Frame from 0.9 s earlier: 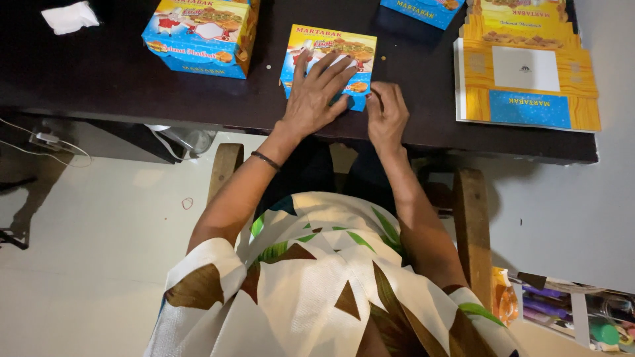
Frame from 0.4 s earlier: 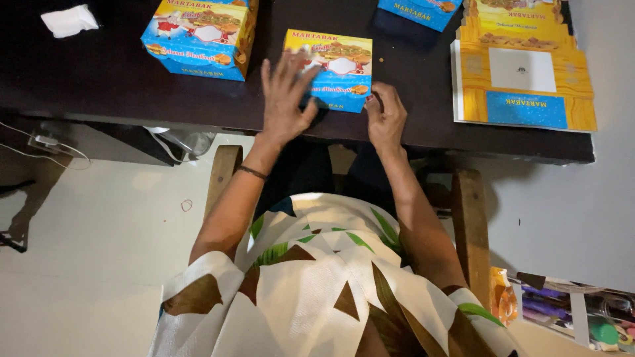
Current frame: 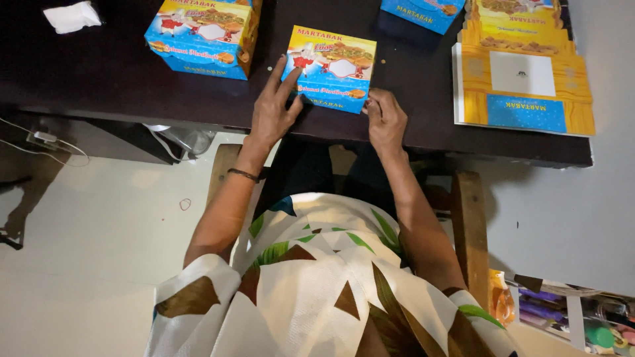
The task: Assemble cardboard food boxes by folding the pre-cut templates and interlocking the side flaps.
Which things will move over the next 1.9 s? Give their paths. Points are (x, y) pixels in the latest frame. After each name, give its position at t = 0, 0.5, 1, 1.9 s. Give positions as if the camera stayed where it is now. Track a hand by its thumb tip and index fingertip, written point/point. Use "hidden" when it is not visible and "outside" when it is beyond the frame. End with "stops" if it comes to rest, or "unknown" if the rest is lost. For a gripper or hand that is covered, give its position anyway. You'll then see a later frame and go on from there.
left hand: (298, 96)/(299, 69) (297, 92)/(301, 66) (299, 92)/(301, 66) (317, 96)/(324, 68)
right hand: (374, 101)/(368, 95) (373, 99)/(367, 92) (367, 102)/(374, 93) (358, 104)/(356, 106)

